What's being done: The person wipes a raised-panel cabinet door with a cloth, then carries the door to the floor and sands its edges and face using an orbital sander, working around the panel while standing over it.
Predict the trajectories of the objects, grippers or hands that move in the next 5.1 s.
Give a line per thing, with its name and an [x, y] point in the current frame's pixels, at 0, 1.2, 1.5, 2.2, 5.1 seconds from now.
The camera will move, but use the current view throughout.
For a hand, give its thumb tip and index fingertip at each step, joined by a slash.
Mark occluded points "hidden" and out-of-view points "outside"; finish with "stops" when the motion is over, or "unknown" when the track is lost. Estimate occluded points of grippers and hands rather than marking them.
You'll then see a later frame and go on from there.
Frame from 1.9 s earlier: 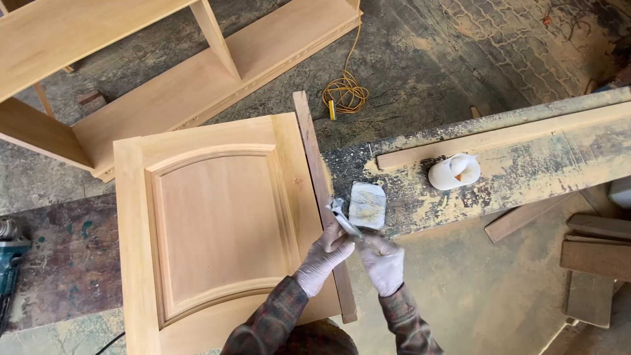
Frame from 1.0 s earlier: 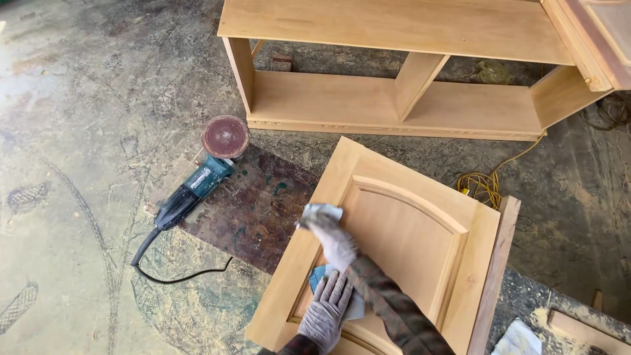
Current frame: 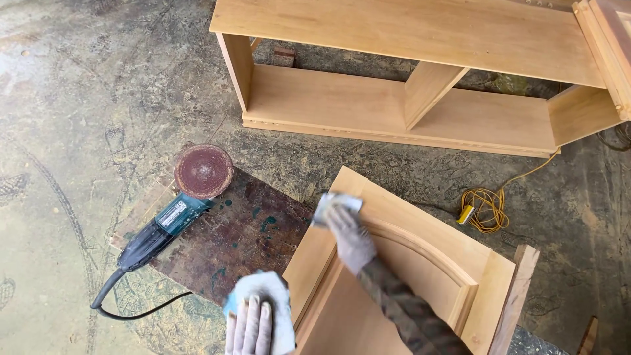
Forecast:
folded white-grey sanding cloth: [337, 209] [351, 183] [344, 186] [333, 219] [461, 246]
right hand: [337, 242]/[325, 222] [338, 213]/[339, 192] [334, 212]/[334, 192] [330, 238]/[327, 214] [455, 258]/[463, 242]

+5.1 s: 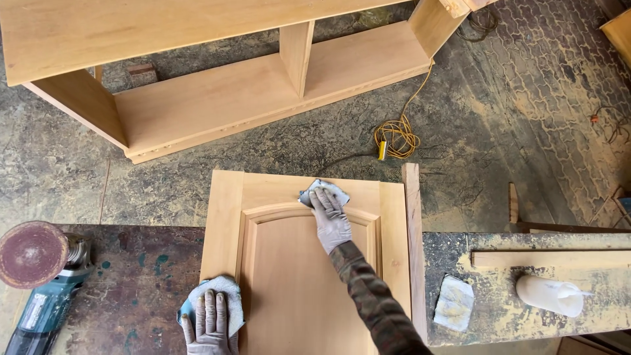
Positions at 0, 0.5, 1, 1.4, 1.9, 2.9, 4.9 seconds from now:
folded white-grey sanding cloth: [323, 194] [382, 198] [289, 200] [306, 196] [351, 203] [322, 178] [277, 188]
blue and white cloth pad: hidden [217, 181] [222, 188] [253, 195] [225, 197] [228, 186] [226, 179]
right hand: [323, 207]/[322, 190] [368, 205]/[374, 189] [287, 216]/[286, 194] [305, 214]/[303, 192] [338, 211]/[340, 188] [320, 183]/[316, 173] [300, 193]/[306, 184]

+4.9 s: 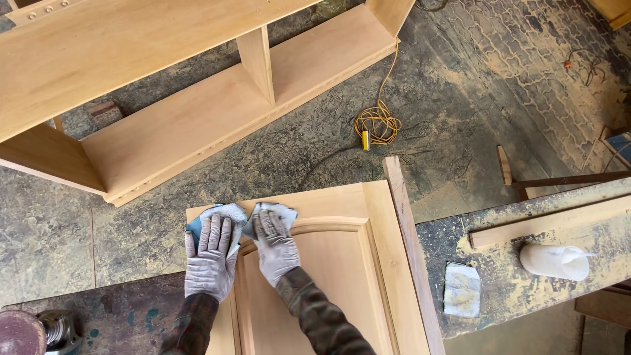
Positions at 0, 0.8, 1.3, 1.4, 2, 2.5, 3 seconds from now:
folded white-grey sanding cloth: [270, 219] [276, 204] [250, 221] [258, 215] [351, 185] [363, 197] [354, 201]
blue and white cloth pad: [217, 226] [201, 232] [194, 246] [194, 244] [188, 242] [199, 245] [195, 226]
left hand: [237, 251]/[235, 223] [230, 252]/[216, 225] [222, 262]/[200, 238] [219, 265]/[199, 238] [215, 263]/[191, 237] [224, 265]/[205, 235] [221, 238]/[204, 214]
right hand: [293, 219]/[297, 208] [260, 223]/[267, 202] [269, 217]/[284, 202] [293, 217]/[291, 202] [339, 187]/[338, 178] [353, 208]/[349, 194] [343, 213]/[343, 198]

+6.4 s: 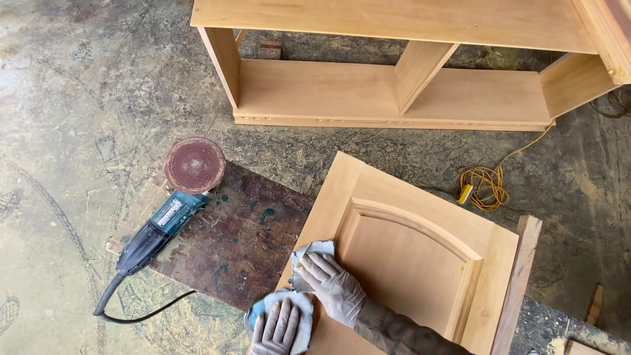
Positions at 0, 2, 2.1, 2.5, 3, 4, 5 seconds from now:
folded white-grey sanding cloth: [312, 262] [507, 298] [515, 270] outside outside outside [406, 295]
blue and white cloth pad: [280, 317] hidden [341, 247] [354, 253] [355, 236] [391, 235] [414, 220]
right hand: [322, 239]/[312, 223] [492, 304]/[505, 283] [499, 282]/[510, 259] outside outside outside [386, 303]/[403, 285]

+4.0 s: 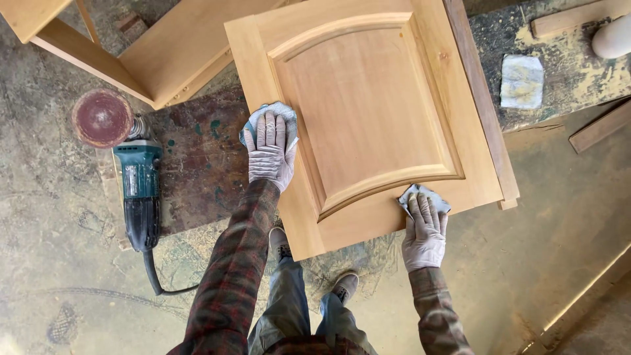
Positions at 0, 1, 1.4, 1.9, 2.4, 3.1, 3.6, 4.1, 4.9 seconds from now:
folded white-grey sanding cloth: [423, 202] [313, 168] [343, 276] [326, 260] [313, 204] [369, 232] [362, 215] [325, 240] [400, 270]
blue and white cloth pad: [270, 126] [282, 95] [285, 94] [286, 89] [279, 63] [316, 112] [336, 94] [336, 126] [357, 118]
left hand: [296, 142]/[283, 116] [302, 116]/[294, 88] [305, 114]/[300, 88] [308, 111]/[302, 83] [302, 89]/[292, 57] [337, 137]/[325, 101] [354, 128]/[350, 90] [343, 159]/[348, 124] [371, 150]/[369, 113]
right hand: [401, 221]/[403, 201] [302, 188]/[305, 162] [326, 286]/[331, 259] [316, 278]/[316, 247] [305, 230]/[305, 200] [362, 245]/[368, 220] [366, 236]/[365, 207] [320, 257]/[328, 227] [380, 277]/[382, 260]

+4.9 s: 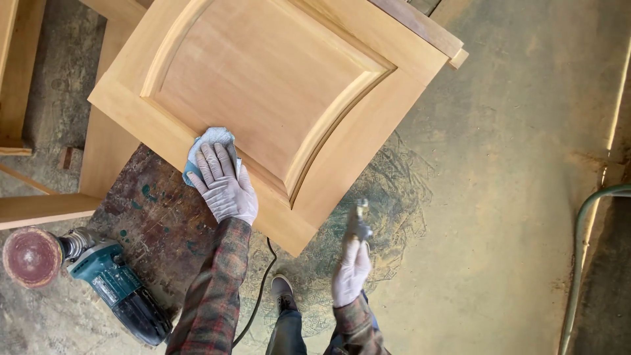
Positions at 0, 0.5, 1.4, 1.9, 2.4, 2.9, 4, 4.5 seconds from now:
folded white-grey sanding cloth: [359, 221] [338, 241] [391, 194] [302, 255] [275, 270] [317, 229] [264, 230] [185, 277]
blue and white cloth pad: [211, 155] [224, 178] [218, 199] [165, 233] [156, 237] [201, 313] [306, 345] hidden
left hand: [244, 163]/[218, 144] [252, 178]/[224, 161] [247, 203]/[221, 185] [198, 243]/[175, 219] [185, 255]/[166, 231] [232, 325]/[208, 301] outside/[315, 335] unknown
right hand: [343, 239]/[342, 225] [333, 244]/[335, 232] [392, 205]/[379, 195] [296, 264]/[299, 237] [283, 283]/[271, 256] [309, 246]/[303, 224] [275, 246]/[251, 242] [210, 299]/[183, 295]

